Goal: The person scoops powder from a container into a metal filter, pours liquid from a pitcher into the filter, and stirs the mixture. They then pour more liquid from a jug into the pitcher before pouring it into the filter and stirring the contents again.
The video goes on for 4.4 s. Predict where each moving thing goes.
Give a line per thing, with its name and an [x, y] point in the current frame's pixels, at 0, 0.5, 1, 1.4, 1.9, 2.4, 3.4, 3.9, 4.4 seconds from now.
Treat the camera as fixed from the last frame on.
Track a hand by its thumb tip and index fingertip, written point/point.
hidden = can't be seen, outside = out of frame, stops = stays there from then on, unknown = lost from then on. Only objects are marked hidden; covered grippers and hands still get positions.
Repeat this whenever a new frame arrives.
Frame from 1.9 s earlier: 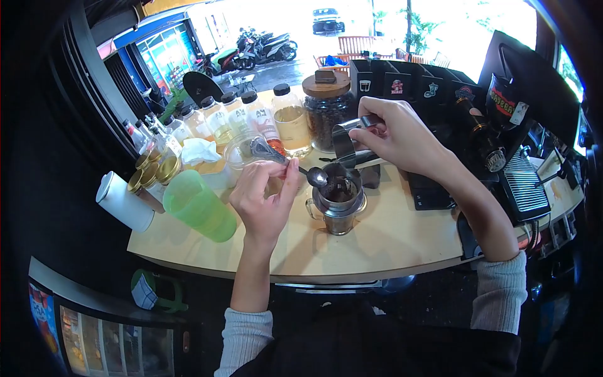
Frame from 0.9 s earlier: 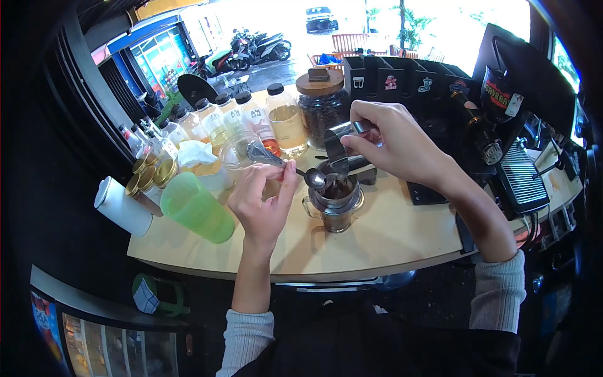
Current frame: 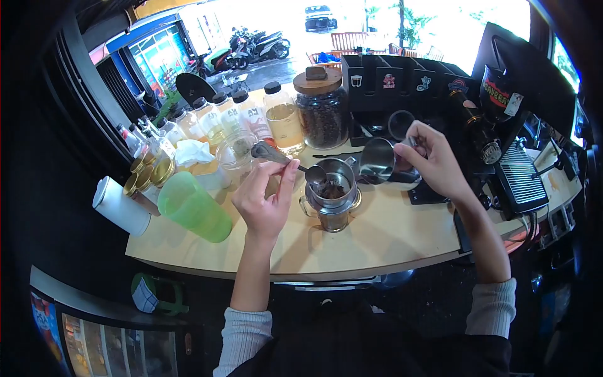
small steel pitcher: [386, 161] [383, 182] stops
long metal spoon: [292, 164] [300, 164] [349, 174] [358, 179] [361, 173] [368, 172] [359, 172] [365, 173] [370, 171]
left hand: [293, 164]/[284, 167] [305, 166]/[297, 163] [334, 170]/[335, 161] [343, 199]/[312, 159] [346, 200]/[326, 157] [331, 207]/[328, 152] [329, 204]/[329, 152] [330, 206]/[330, 150] [331, 208]/[332, 156]
right hand: [397, 147]/[413, 152] [399, 167]/[403, 177] [384, 180]/[384, 148] [371, 195]/[364, 185] [381, 194]/[374, 186] [402, 173]/[387, 171] [398, 163]/[380, 170] [389, 175]/[368, 179] [392, 152]/[378, 166]

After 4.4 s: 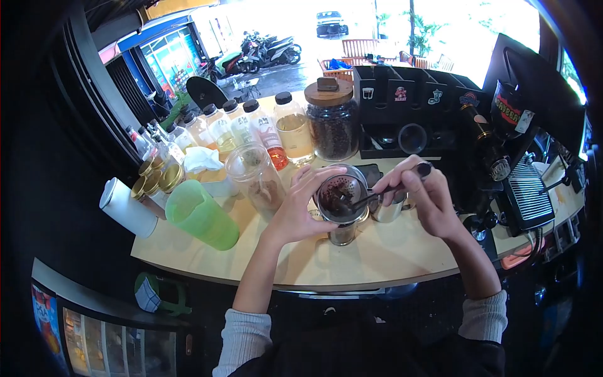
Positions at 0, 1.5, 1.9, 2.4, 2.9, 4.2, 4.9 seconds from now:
long metal spoon: [380, 193] [371, 192] [367, 188] [372, 191] [378, 193] [366, 184] [381, 192]
right hand: [403, 175]/[388, 188] [383, 167]/[374, 182] [376, 165]/[371, 182] [399, 155]/[387, 172] [392, 171]/[380, 186] [369, 166]/[365, 181] [401, 168]/[384, 183]

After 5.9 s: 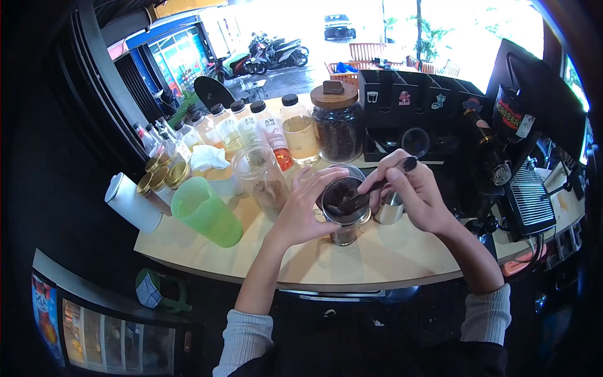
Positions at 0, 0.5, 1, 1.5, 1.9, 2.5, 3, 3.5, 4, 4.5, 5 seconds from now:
small steel pitcher: [391, 205] [391, 205] [391, 205] [391, 205] [391, 205] [396, 209] [396, 215] [405, 176] [363, 160] [352, 161] [358, 162]
long metal spoon: [379, 187] [381, 188] [385, 178] [371, 188] [341, 179] [305, 168] [307, 169] [304, 171] [298, 172] stops
left hand: [341, 224]/[344, 173] [344, 223]/[341, 173] [349, 220]/[334, 173] [344, 225]/[325, 165] [340, 188]/[341, 179] [312, 171]/[315, 162] [312, 169]/[314, 160] [309, 171]/[309, 159] [302, 172]/[303, 159] [304, 171]/[303, 158] [304, 173]/[305, 165]
right hand: [393, 165]/[380, 177] [395, 170]/[382, 181] [407, 168]/[396, 167] [375, 189]/[374, 185] [374, 192]/[371, 166] [415, 199]/[416, 207] [415, 219]/[415, 226] [426, 157]/[434, 166] [369, 147]/[388, 141] [351, 154]/[371, 143] [356, 156]/[376, 145]

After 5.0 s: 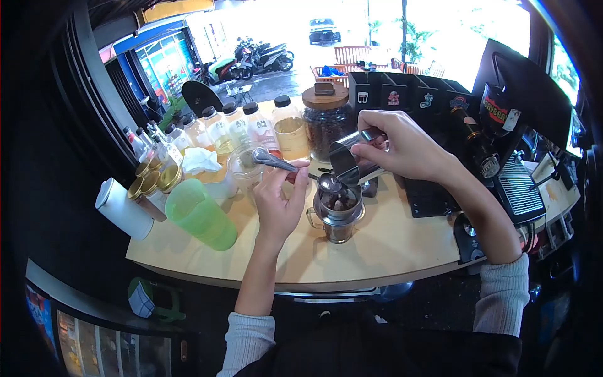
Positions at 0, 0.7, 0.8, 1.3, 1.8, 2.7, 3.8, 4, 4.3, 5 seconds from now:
small steel pitcher: [356, 157] [352, 153] [351, 153] [361, 162] [357, 162] [366, 167] [364, 173] [376, 175] [400, 180] [384, 206]
long metal spoon: [298, 171] [298, 179] [298, 180] [289, 181] [286, 183] [280, 187] [288, 188] [292, 186] [295, 182] [313, 182]
left hand: [303, 170]/[303, 162] [305, 180]/[310, 176] [305, 181]/[310, 176] [295, 180]/[299, 176] [296, 185]/[301, 180] [291, 187]/[296, 183] [300, 189]/[304, 186] [304, 187]/[308, 181] [308, 180]/[308, 178] [323, 180]/[324, 176]
right hand: [355, 151]/[373, 140] [352, 144]/[372, 131] [350, 144]/[370, 133] [361, 155]/[381, 144] [357, 157]/[377, 147] [368, 163]/[383, 152] [369, 169]/[384, 157] [382, 169]/[401, 159] [410, 166]/[420, 170] [402, 196]/[404, 201]

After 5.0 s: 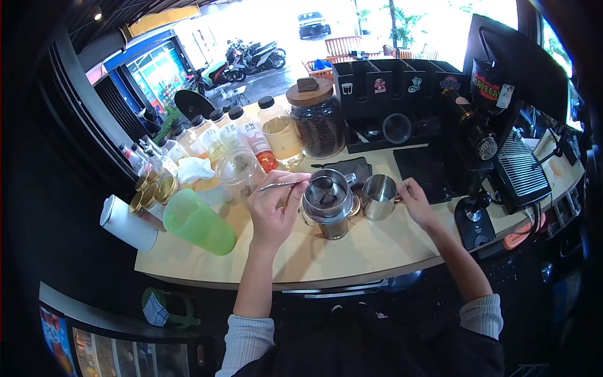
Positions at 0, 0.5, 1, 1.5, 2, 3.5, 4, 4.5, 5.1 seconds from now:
long metal spoon: [293, 183] [331, 183] [338, 184] [352, 181] [346, 175] [384, 159] [405, 174] [420, 212] [291, 239]
metal coffee filter cup: [328, 194] [328, 194] [326, 189] [322, 186] [321, 187] [320, 180] [326, 196] stops
left hand: [302, 180]/[303, 176] [338, 200]/[333, 173] [345, 208]/[316, 168] [325, 216]/[319, 164] [325, 217]/[316, 165] [329, 200]/[314, 160] [338, 215]/[320, 174] [305, 208]/[278, 178] [246, 242]/[231, 224]
right hand: [397, 186]/[399, 191] [344, 195]/[334, 181] [363, 193]/[355, 189] [380, 159]/[367, 165] [372, 160]/[359, 167] [431, 131]/[413, 134] [440, 150]/[425, 151] [437, 203]/[421, 196] [302, 261]/[290, 249]

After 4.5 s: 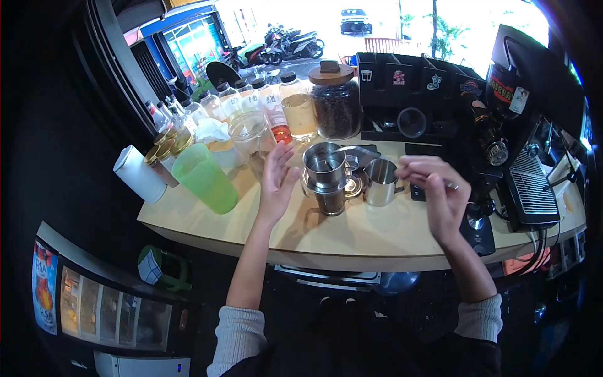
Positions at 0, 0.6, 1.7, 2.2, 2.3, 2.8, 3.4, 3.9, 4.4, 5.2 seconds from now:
long metal spoon: [397, 166] [285, 203] [193, 209] stops
clear plastic jar of brown powder: [254, 144] [254, 144] [247, 176] [250, 186] [253, 187] [256, 182] [255, 188] [265, 171] [261, 164] [256, 153]
white plastic spoon: hidden hidden hidden [231, 182] [231, 185] [231, 188] [231, 190] [237, 187] [255, 171] [336, 142]
left hand: [302, 171]/[283, 142] [244, 199]/[233, 180] [274, 190]/[239, 156] [273, 192]/[236, 164] [275, 192]/[240, 164] [275, 193]/[243, 161] [273, 191]/[240, 166] [276, 192]/[242, 157] unknown
right hand: [425, 175]/[409, 165] [293, 229]/[283, 214] [238, 186]/[240, 180] [240, 210]/[238, 201] [240, 216]/[239, 200] [247, 189]/[245, 189] [242, 211]/[239, 202] [246, 190]/[247, 190] [270, 174]/[273, 174] [365, 145]/[365, 143]

